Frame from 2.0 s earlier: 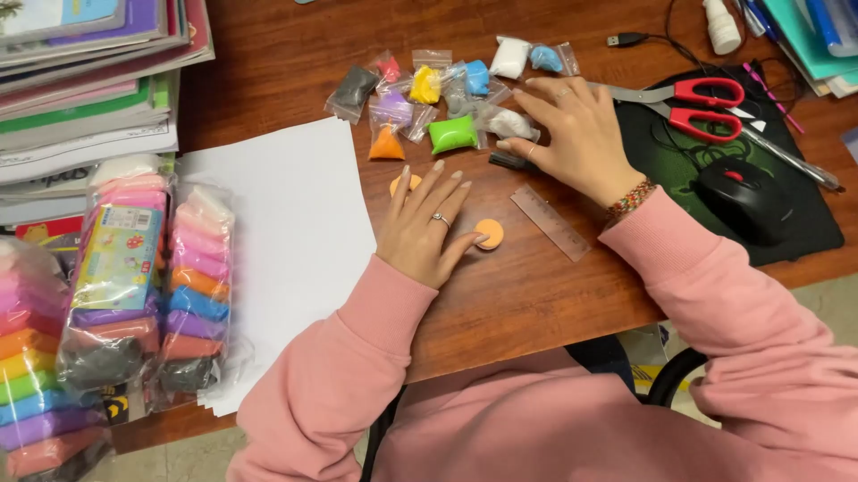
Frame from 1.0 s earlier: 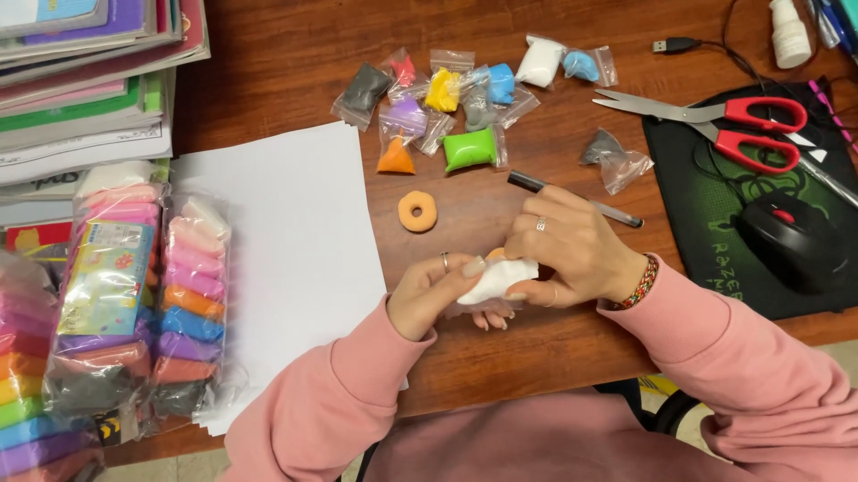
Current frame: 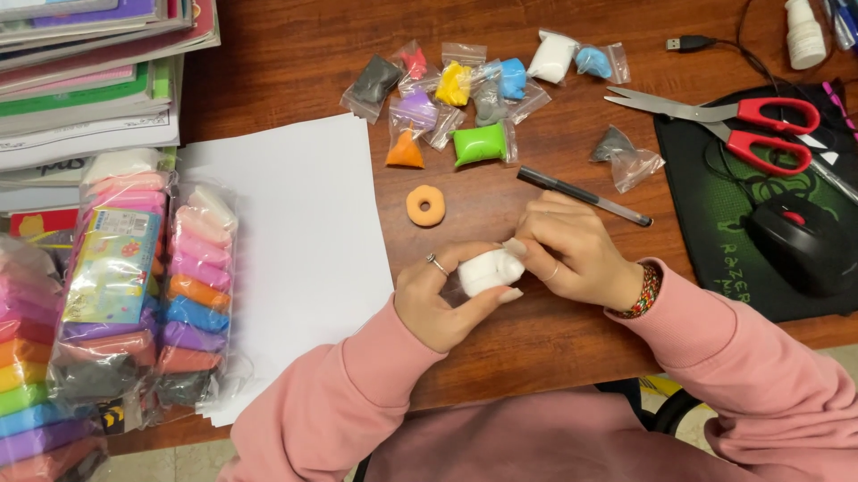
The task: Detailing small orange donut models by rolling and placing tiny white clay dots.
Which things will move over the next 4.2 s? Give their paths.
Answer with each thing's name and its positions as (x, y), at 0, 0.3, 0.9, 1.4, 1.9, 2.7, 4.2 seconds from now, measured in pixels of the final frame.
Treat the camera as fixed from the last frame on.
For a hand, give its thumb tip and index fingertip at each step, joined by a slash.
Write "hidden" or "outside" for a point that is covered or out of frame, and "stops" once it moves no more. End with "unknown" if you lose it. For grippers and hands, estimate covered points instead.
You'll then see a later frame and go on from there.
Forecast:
small clear bag of white clay: (488, 272) (509, 295) (508, 295) (502, 286) (503, 289) (489, 272) (452, 229)
left hand: (512, 291)/(495, 249) (503, 287)/(519, 290) (520, 312)/(520, 279) (511, 297)/(510, 269) (511, 292)/(518, 274) (515, 283)/(497, 239) (451, 237)/(452, 211)
right hand: (512, 242)/(526, 260) (520, 300)/(524, 264) (533, 296)/(536, 273) (526, 289)/(528, 262) (526, 282)/(533, 270) (516, 243)/(523, 258) (511, 187)/(495, 167)

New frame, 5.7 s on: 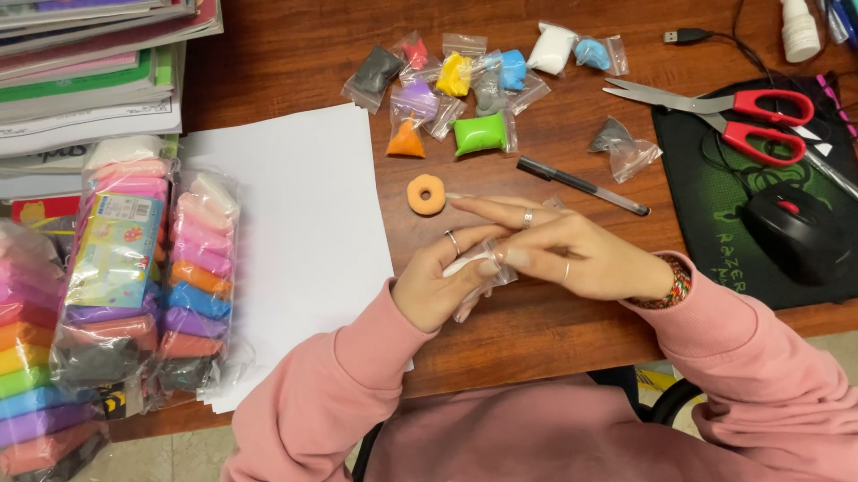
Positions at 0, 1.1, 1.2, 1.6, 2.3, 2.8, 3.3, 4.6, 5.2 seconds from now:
left hand: (496, 259)/(504, 226) (477, 250)/(499, 248) (469, 241)/(503, 246) (495, 266)/(485, 211) (515, 255)/(501, 213) (519, 240)/(513, 218) (500, 258)/(502, 211) (504, 277)/(495, 245) (503, 273)/(492, 248)
right hand: (498, 259)/(475, 268) (497, 273)/(477, 253) (512, 248)/(496, 235) (518, 255)/(485, 238) (524, 236)/(497, 264) (531, 225)/(488, 256) (495, 278)/(499, 263) (507, 265)/(521, 278) (499, 250)/(508, 260)

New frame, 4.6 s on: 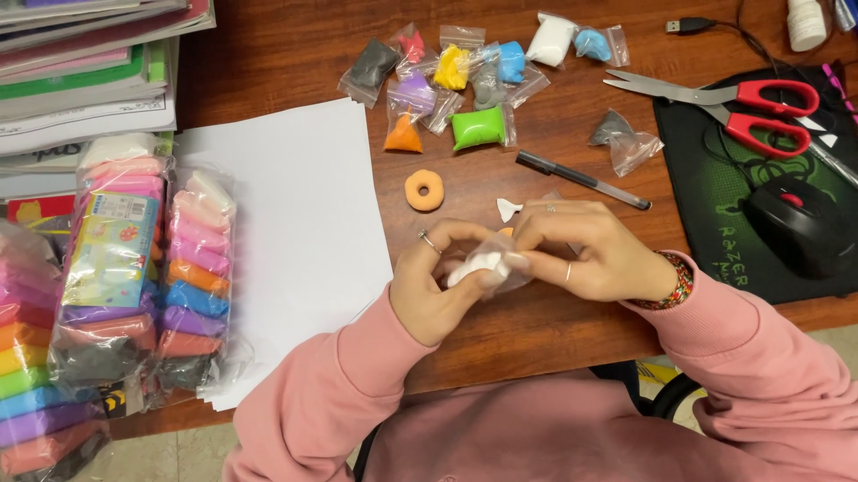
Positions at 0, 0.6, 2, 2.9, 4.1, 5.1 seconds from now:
small clear bag of white clay: (485, 269) (484, 263) (593, 75) stops
small lump of white clay: (508, 209) (508, 209) (496, 220) (486, 242) hidden (443, 207)
left hand: (503, 273)/(494, 240) (502, 268)/(491, 243) (489, 232)/(496, 202) (476, 227)/(484, 231) (514, 264)/(507, 265) (426, 204)/(455, 228)
right hand: (506, 260)/(520, 273) (497, 244)/(506, 255) (500, 227)/(497, 228) (475, 252)/(473, 222) (495, 272)/(471, 249) (509, 269)/(500, 216)

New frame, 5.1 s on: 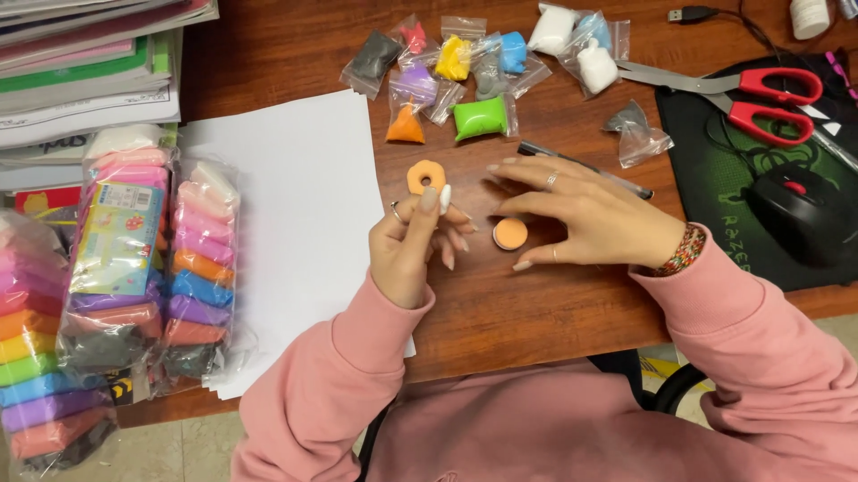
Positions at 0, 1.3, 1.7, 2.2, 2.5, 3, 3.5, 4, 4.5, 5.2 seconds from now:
round orange layered clay disc: (509, 233) (500, 199) stops
small lump of white clay: (445, 198) (438, 193) (451, 196) (504, 243) (499, 239) (503, 237) (509, 241) (506, 242) (496, 228) (464, 234)
left hand: (429, 196)/(458, 220) (426, 197)/(456, 214) (443, 201)/(467, 218) (495, 227)/(501, 269) (489, 226)/(498, 250) (488, 233)/(496, 252) (505, 253)/(490, 244) (501, 255)/(492, 244) (487, 232)/(484, 237) (474, 189)/(458, 174)
right hand: (512, 261)/(503, 208) (514, 226)/(499, 168) (496, 226)/(478, 183) (503, 250)/(505, 237) (506, 230)/(503, 244) (509, 226)/(511, 246) (500, 226)/(512, 256) (501, 229)/(510, 259) (532, 184)/(530, 212) (521, 147)/(505, 141)

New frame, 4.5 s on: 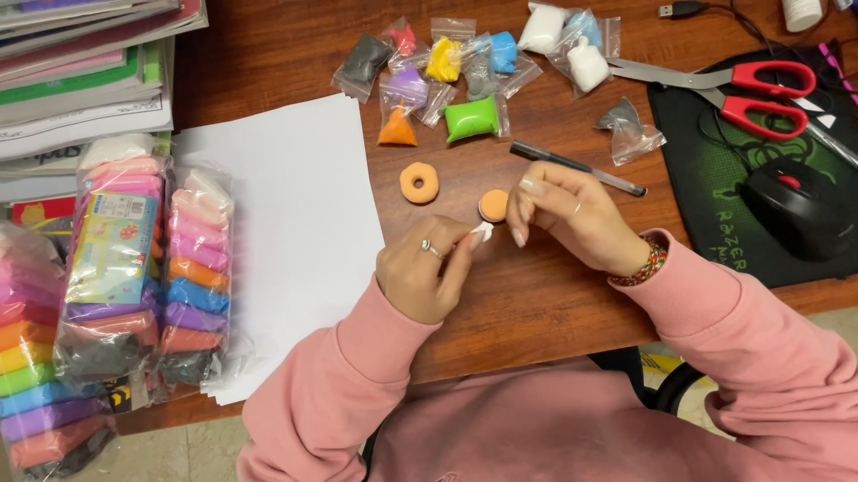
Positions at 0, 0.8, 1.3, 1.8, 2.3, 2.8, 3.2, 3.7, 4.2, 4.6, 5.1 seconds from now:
small lump of white clay: (483, 232) (454, 245) stops
left hand: (479, 234)/(476, 239) (465, 192)/(449, 177) unknown
right hand: (523, 184)/(522, 213) (512, 148)/(497, 142) (498, 114)/(497, 105) (470, 273)/(445, 235) (487, 288)/(453, 248) (482, 281)/(446, 237) (488, 272)/(458, 230) (470, 266)/(446, 231) (483, 272)/(454, 244) (467, 240)/(464, 229) (523, 166)/(510, 167)

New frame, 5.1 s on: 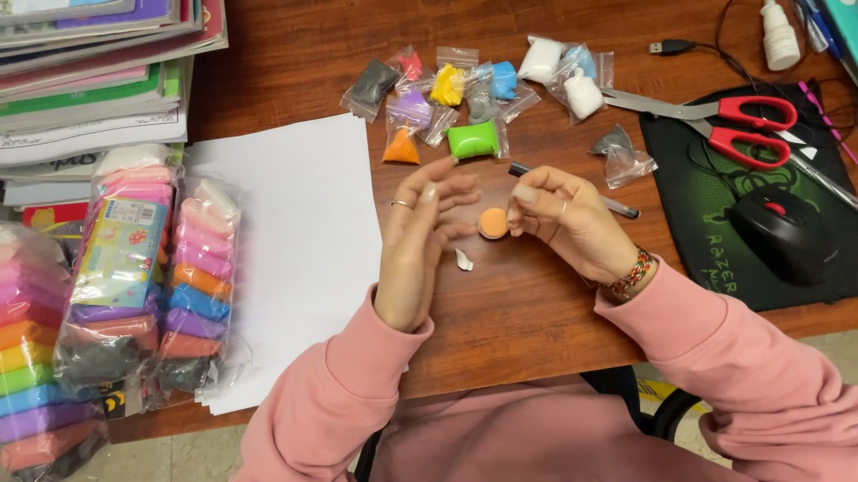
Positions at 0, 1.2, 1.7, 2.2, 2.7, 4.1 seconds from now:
small lump of white clay: (464, 260) hidden (471, 201) (455, 205) (449, 204) (425, 189)
left hand: (432, 190)/(451, 163) (464, 229)/(449, 235) (459, 208)/(464, 199) (439, 200)/(428, 223) (438, 201)/(433, 189) (410, 189)/(428, 171)
right hand: (522, 191)/(510, 191) (521, 193)/(508, 199) (512, 207)/(497, 208) (512, 200)/(495, 210) (493, 227)/(488, 219) (488, 235)/(475, 207)

